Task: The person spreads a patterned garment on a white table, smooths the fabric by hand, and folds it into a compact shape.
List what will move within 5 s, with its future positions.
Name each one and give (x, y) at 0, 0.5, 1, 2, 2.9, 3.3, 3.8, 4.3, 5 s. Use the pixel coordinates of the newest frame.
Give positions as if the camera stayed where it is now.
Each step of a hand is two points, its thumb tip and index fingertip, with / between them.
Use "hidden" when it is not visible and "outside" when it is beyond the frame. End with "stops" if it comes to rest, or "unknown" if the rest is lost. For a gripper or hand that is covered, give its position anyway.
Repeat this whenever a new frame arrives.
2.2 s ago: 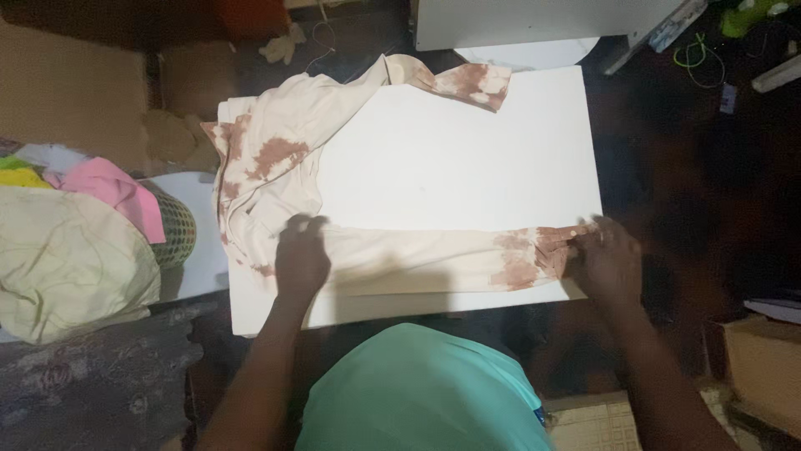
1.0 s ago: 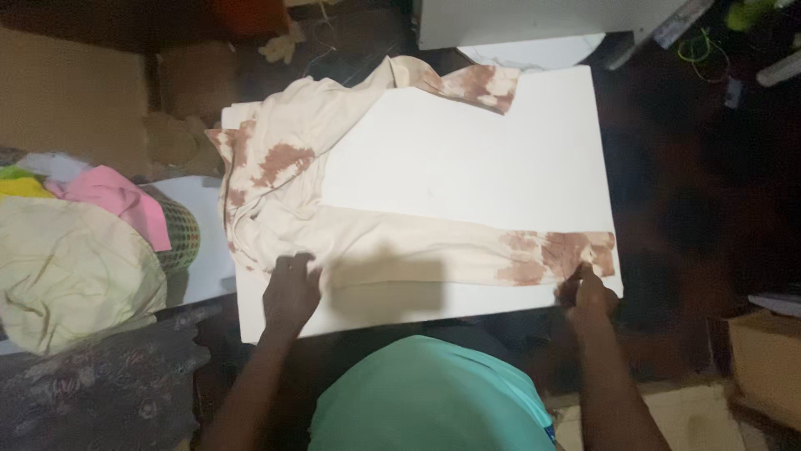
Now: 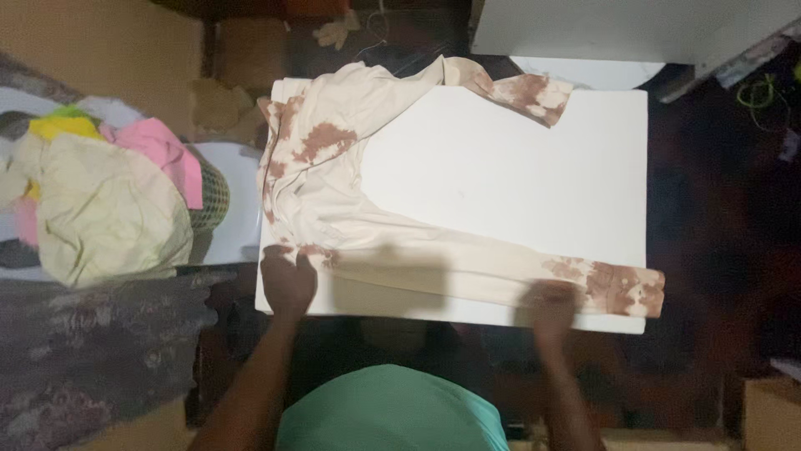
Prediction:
left hand: (305, 249)/(289, 246) (380, 185)/(382, 184) (384, 172)/(371, 170) (352, 271)/(348, 260) (364, 174)/(358, 171) (363, 213)/(369, 205) (366, 260)/(365, 209) (358, 285)/(368, 208) (313, 269)/(322, 259)
right hand: (542, 283)/(542, 288) (349, 269)/(344, 277) (326, 260)/(344, 263) (488, 291)/(502, 299) (292, 279)/(301, 249) (369, 263)/(371, 251) (501, 250)/(511, 242) (375, 258)/(403, 228) (419, 256)/(471, 235)

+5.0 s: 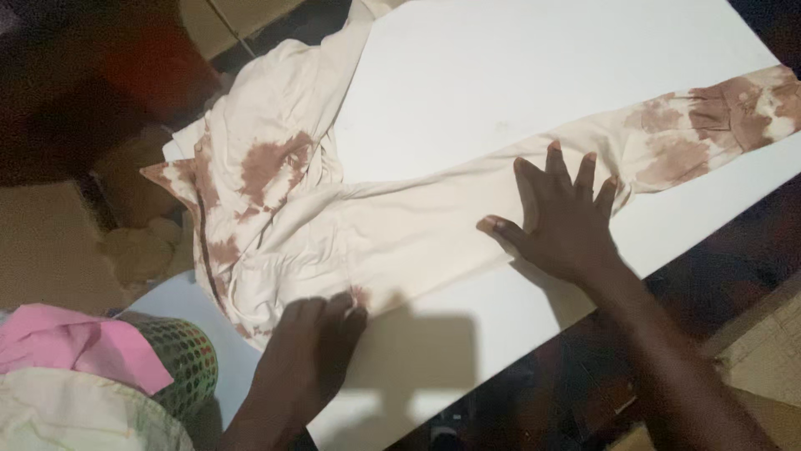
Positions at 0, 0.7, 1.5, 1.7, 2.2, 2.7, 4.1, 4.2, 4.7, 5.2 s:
left hand: (358, 343)/(361, 320) (348, 215)/(341, 169) (449, 271)/(390, 191) (446, 270)/(392, 189) (446, 287)/(389, 192) (451, 285)/(387, 192) (436, 297)/(373, 197) (410, 294)/(349, 200) (426, 231)/(378, 173) (485, 280)/(417, 184)
right hand: (483, 230)/(524, 163) (358, 295)/(380, 209) (726, 173)/(709, 187) (686, 155)/(671, 161) (752, 51)/(723, 56) (686, 116)/(729, 111) (432, 236)/(453, 167) (437, 230)/(460, 161) (441, 224)/(456, 161) (456, 222)/(467, 155)

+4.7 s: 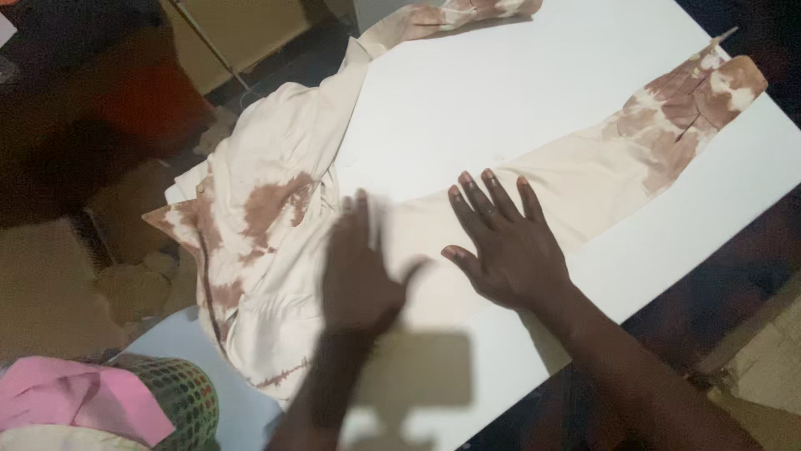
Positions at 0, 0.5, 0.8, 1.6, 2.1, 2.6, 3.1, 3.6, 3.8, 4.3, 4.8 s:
left hand: (430, 258)/(382, 200) (490, 308)/(421, 213) (488, 321)/(424, 213) (487, 329)/(425, 212) (486, 334)/(420, 213) (489, 333)/(424, 211) (474, 291)/(429, 214) (484, 304)/(421, 221) (491, 321)/(421, 223) (445, 344)/(391, 264) (454, 285)/(429, 218)
right hand: (445, 251)/(459, 188) (459, 249)/(470, 182) (552, 158)/(583, 110) (585, 126)/(594, 126) (457, 271)/(460, 204) (522, 224)/(536, 175) (552, 218)/(585, 174) (535, 161)/(561, 108) (443, 266)/(441, 208) (477, 209)/(500, 142) (477, 215)/(501, 147)

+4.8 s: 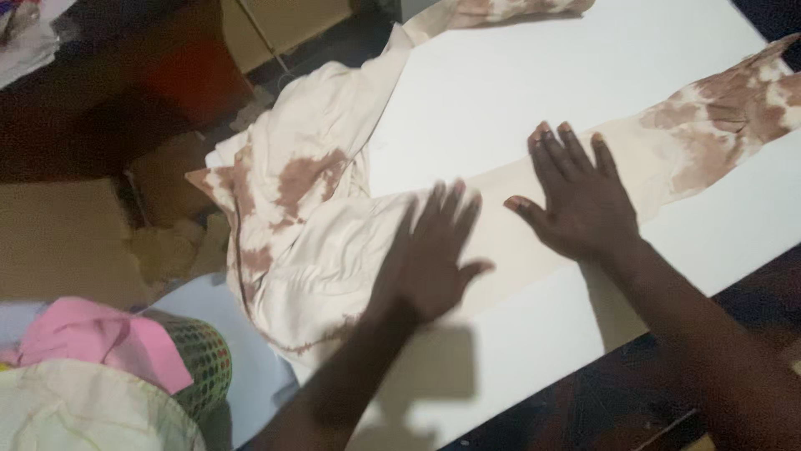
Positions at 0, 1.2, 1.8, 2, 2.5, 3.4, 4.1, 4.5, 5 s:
cream and brown tie-dye shirt: (350, 215) (358, 216) (359, 205) (358, 202) (348, 192) (358, 193) (369, 195) (363, 202) (360, 200)
left hand: (481, 268)/(462, 198) (553, 267)/(499, 173) (488, 255)/(424, 168) (485, 248)/(430, 164) (478, 160)/(451, 171) (516, 255)/(465, 177) (544, 309)/(469, 181) (530, 296)/(461, 186) (482, 297)/(403, 206)
right hand: (510, 199)/(542, 132) (514, 208)/(546, 137) (549, 209)/(589, 142) (633, 239)/(661, 221) (507, 231)/(503, 256) (504, 220)/(522, 153) (547, 180)/(574, 120) (525, 202)/(552, 130) (537, 193)/(570, 126)

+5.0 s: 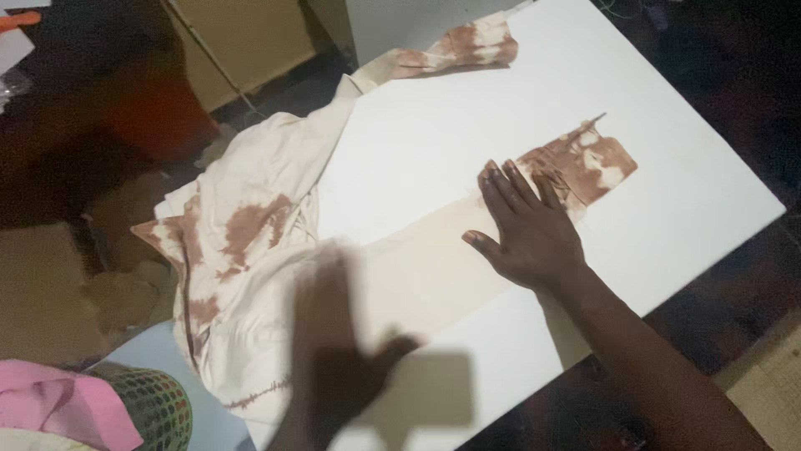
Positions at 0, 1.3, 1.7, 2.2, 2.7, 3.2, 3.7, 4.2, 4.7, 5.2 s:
left hand: (416, 334)/(341, 257) (518, 277)/(458, 207) (516, 283)/(455, 210) (516, 283)/(457, 210) (519, 285)/(458, 211) (520, 287)/(457, 213) (419, 316)/(372, 260) (513, 244)/(521, 201) (506, 320)/(512, 267) (461, 351)/(455, 305)
right hand: (465, 233)/(488, 173) (590, 131)/(588, 139) (572, 165)/(590, 157) (584, 192)/(580, 163) (597, 159)/(604, 134) (524, 197)/(531, 153) (540, 172)/(543, 135) (542, 174)/(560, 129) (536, 176)/(554, 129) (531, 224)/(534, 215)

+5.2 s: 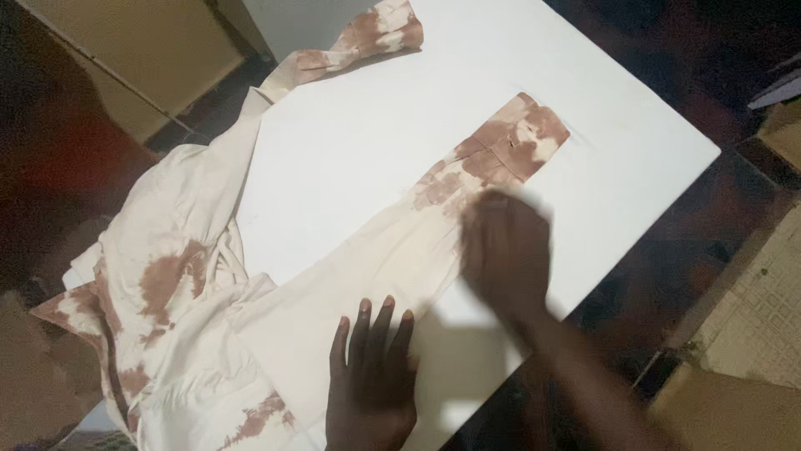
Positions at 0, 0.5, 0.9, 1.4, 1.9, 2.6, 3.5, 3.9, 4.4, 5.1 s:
cream and brown tie-dye shirt: (238, 288) (224, 292) (219, 295) (215, 289) (220, 283) (250, 280) (214, 303) (216, 301) (221, 304) (235, 288)
left hand: (417, 362)/(405, 316) (412, 296)/(412, 250) (374, 272)/(360, 223) (379, 277)/(368, 236) (386, 284)/(371, 226) (417, 288)/(361, 239) (310, 331)/(245, 296) (396, 287)/(332, 244) (338, 326)/(255, 300) (352, 326)/(270, 291)
right hand: (469, 219)/(472, 208) (411, 301)/(433, 258) (414, 303)/(451, 257) (431, 224)/(426, 202) (438, 165)/(464, 107) (457, 161)/(482, 104) (443, 177)/(469, 124) (439, 169)/(459, 115) (496, 107)/(522, 85) (528, 124)/(544, 96)

